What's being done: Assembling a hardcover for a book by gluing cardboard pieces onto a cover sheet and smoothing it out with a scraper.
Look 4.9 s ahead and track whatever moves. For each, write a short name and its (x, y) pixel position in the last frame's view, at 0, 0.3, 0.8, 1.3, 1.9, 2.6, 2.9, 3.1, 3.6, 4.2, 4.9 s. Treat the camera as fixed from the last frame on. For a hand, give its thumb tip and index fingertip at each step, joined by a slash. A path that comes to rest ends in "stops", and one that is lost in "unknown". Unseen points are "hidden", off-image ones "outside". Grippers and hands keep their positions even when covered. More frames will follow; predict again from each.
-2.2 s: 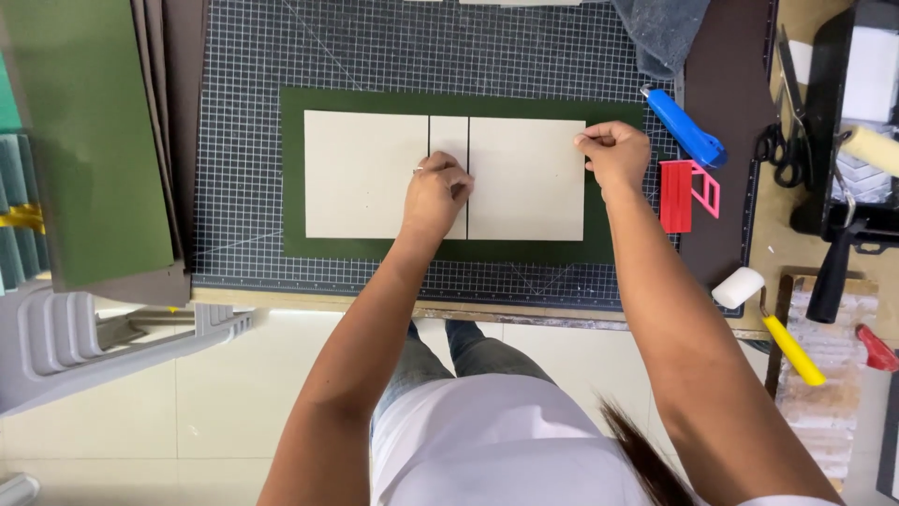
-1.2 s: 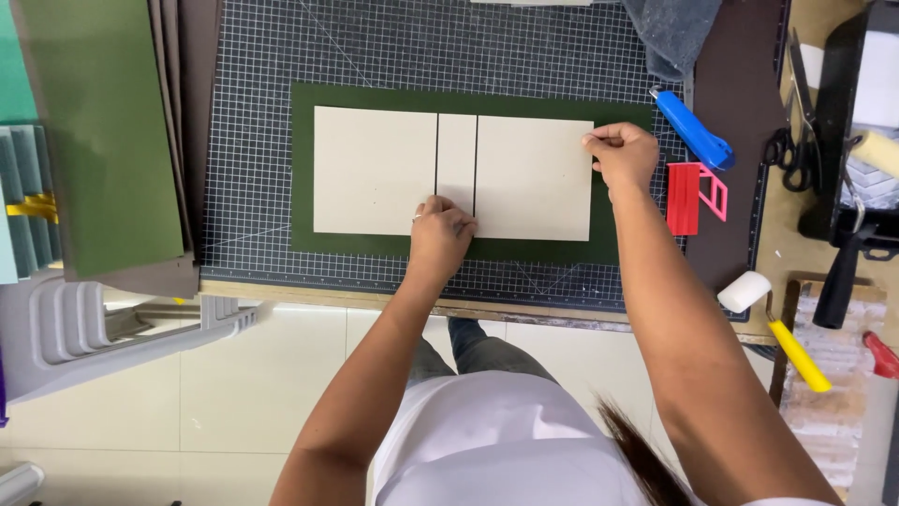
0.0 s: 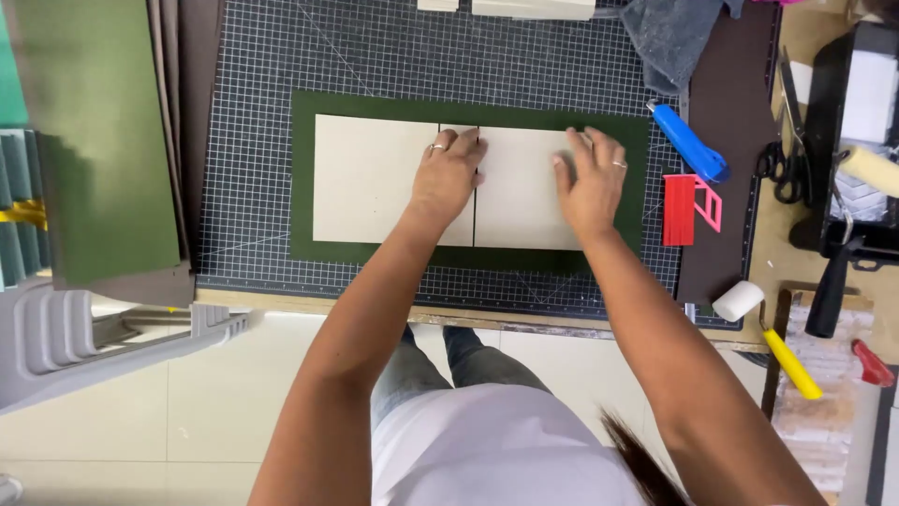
dark green cover sheet: (468, 183) (468, 183) (468, 183) (468, 183) (468, 183) (468, 183) (468, 183) (466, 184) (454, 183) (440, 188) (464, 177)
square beige cardboard panel: (534, 188) (534, 188) (534, 188) (534, 188) (534, 188) (534, 188) (534, 188) (533, 190) (525, 186) (515, 188) hidden
left hand: (478, 176)/(482, 147) (477, 207)/(486, 174) (472, 206)/(471, 146) (450, 241)/(465, 180) (386, 176)/(364, 113) (321, 151)/(321, 129) (293, 114)/(301, 50) (299, 127)/(301, 83) (296, 87)/(292, 77) (263, 81)/(264, 69) (271, 285)/(259, 257)
right hand: (559, 157)/(569, 129) (543, 165)/(558, 133) (543, 168)/(564, 133) (542, 166)/(562, 132) (531, 180)/(564, 131) (579, 152)/(585, 114) (619, 135)/(620, 82) (610, 154)/(619, 106) (609, 150)/(611, 114) (606, 129)/(610, 122) (641, 257)/(643, 236)

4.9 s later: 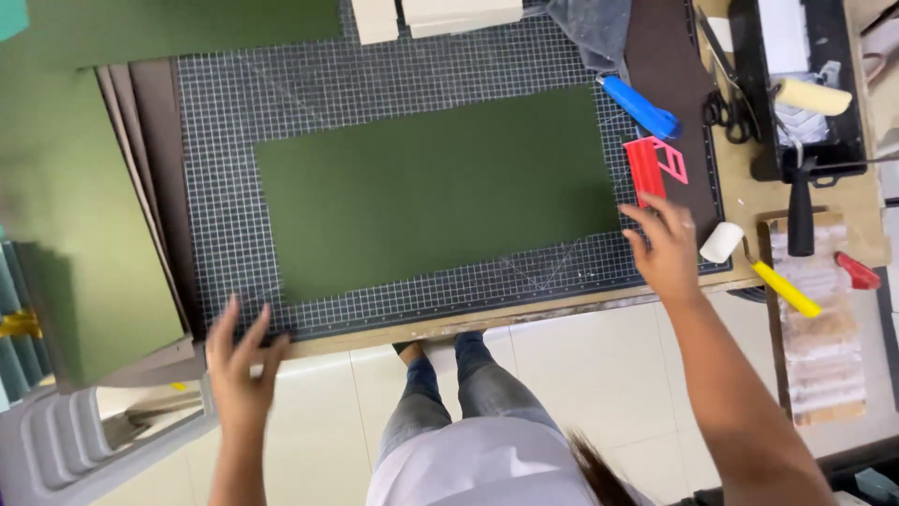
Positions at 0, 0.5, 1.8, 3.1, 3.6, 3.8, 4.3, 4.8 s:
red plastic scraper: (646, 171) (646, 168) (455, 159) (541, 169) (432, 213) (588, 205) (550, 197) (529, 143)
left hand: (282, 338)/(266, 313) (366, 456)/(364, 460) (360, 234)/(320, 197) (331, 263)/(292, 223) (326, 261)/(288, 222) (330, 263)/(289, 223) (524, 231)/(511, 181) (518, 227)/(505, 181)
right hand: (626, 227)/(623, 207) (628, 179)/(655, 158) (459, 175)/(469, 145) (535, 180)/(559, 157) (432, 229)/(448, 205) (579, 216)/(608, 196) (554, 207)/(549, 177) (538, 152)/(526, 121)

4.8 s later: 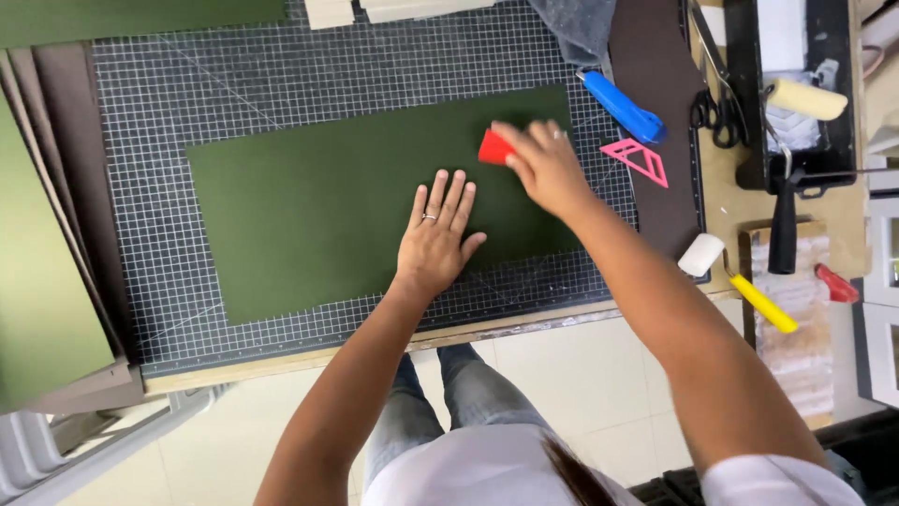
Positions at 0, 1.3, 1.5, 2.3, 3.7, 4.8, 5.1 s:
red plastic scraper: (497, 148) (526, 99) (536, 147) (497, 132) (359, 248) (225, 198) (215, 283)
left hand: (485, 238)/(472, 188) (517, 197)/(501, 147) (516, 199)/(502, 150) (487, 254)/(476, 203) (339, 269)/(291, 230) (301, 354)/(262, 314) (292, 356)/(260, 320)
right hand: (507, 157)/(494, 124) (521, 116)/(542, 87) (528, 166)/(550, 141) (507, 143)/(497, 109) (376, 256)/(350, 228) (245, 207)/(214, 177) (236, 290)/(204, 265)

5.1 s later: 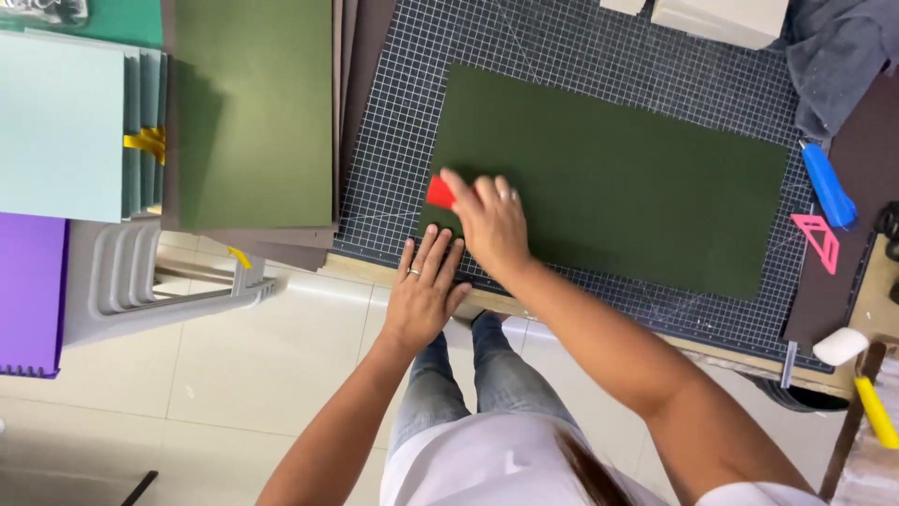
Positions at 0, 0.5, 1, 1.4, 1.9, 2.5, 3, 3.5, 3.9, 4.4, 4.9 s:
red plastic scraper: (442, 191) (539, 233) (711, 271) (696, 248) (726, 131) (633, 112) (522, 85) (519, 53) (707, 154) (614, 123) (461, 154)
left hand: (473, 284)/(463, 241) (467, 284)/(466, 245) (473, 287)/(472, 245) (613, 242)/(616, 189) (604, 220)/(591, 169) (588, 198)/(567, 147) (587, 198)/(561, 152) (579, 192)/(558, 150) (511, 197)/(488, 148) (476, 220)/(453, 170) (462, 228)/(444, 179)
right hand: (453, 205)/(444, 171) (547, 242)/(544, 216) (715, 282)/(722, 260) (700, 262)/(706, 236) (731, 142)/(735, 114) (640, 125)/(640, 95) (531, 100)/(528, 62) (528, 72)/(534, 30) (690, 165)/(731, 150) (607, 138)/(637, 115) (457, 174)/(480, 141)

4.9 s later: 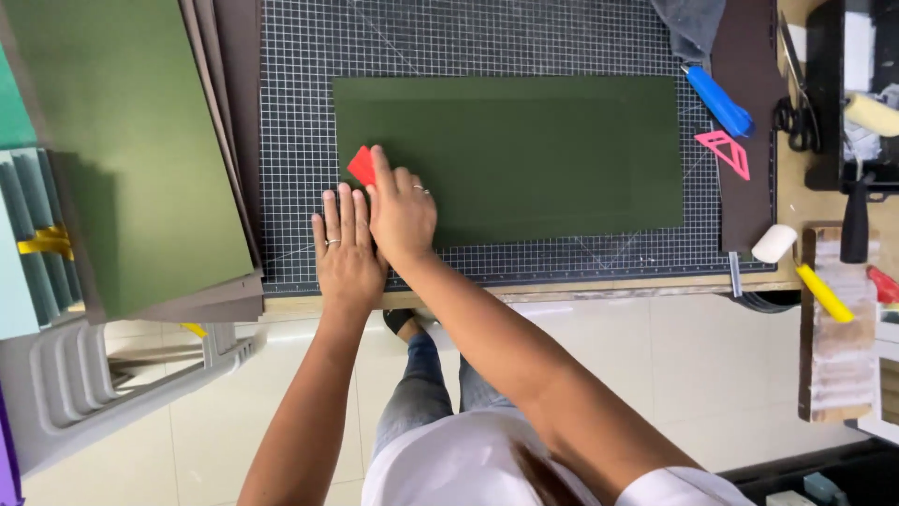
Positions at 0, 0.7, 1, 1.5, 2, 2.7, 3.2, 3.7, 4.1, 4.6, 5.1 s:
red plastic scraper: (364, 166) (396, 192) (658, 193) (615, 172) (535, 189) (466, 147) (397, 221) (355, 199) (374, 95) (347, 121) (358, 192)
left hand: (390, 236)/(357, 194) (405, 249)/(358, 196) (407, 247)/(358, 196) (578, 266)/(574, 213) (558, 267)/(546, 220) (543, 265)/(522, 225) (502, 258)/(478, 234) (488, 261)/(459, 229) (507, 179)/(472, 149) (482, 167)/(440, 136) (484, 168)/(440, 137)
right hand: (368, 186)/(377, 149) (398, 214)/(410, 176) (647, 202)/(679, 186) (621, 185)/(619, 154) (545, 197)/(528, 171) (478, 161)/(466, 128) (412, 219)/(388, 207) (371, 209)/(358, 190) (390, 100)/(352, 82) (348, 109)/(328, 117) (362, 182)/(341, 193)

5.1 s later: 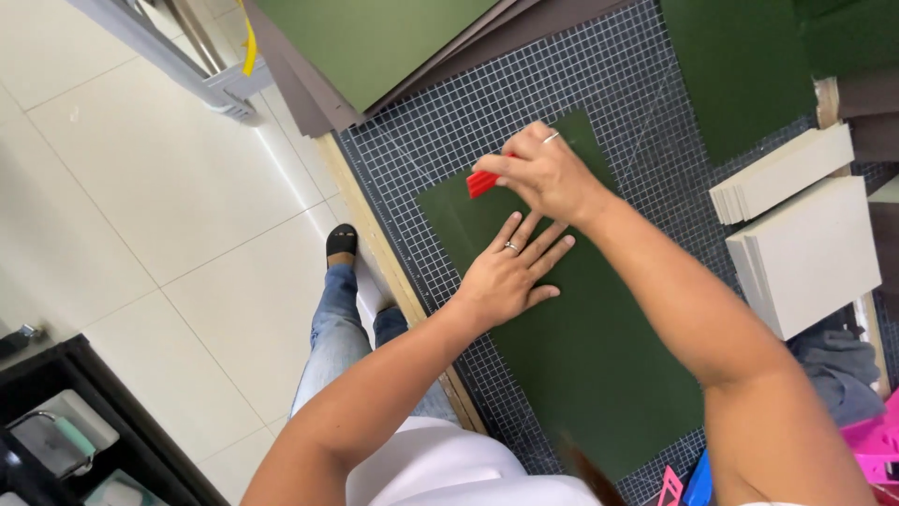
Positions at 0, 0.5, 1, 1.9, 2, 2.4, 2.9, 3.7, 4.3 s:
red plastic scraper: (483, 181) (526, 152) (512, 174) (562, 138) (556, 140) (507, 167) (469, 189) (517, 184) (533, 187)
left hand: (560, 293)/(572, 238) (557, 295)/(571, 240) (559, 296)/(571, 239) (563, 295)/(573, 237) (562, 295)/(572, 238) (560, 295)/(572, 238) (563, 297)/(572, 240) (463, 314)/(478, 263) (444, 313)/(470, 270)
right hand: (495, 181)/(475, 164) (537, 154)/(523, 133) (520, 174)/(507, 156) (575, 129)/(561, 120) (569, 132)/(554, 126) (517, 164)/(502, 150) (478, 187)/(464, 173) (519, 204)/(539, 167) (528, 207)/(553, 174)

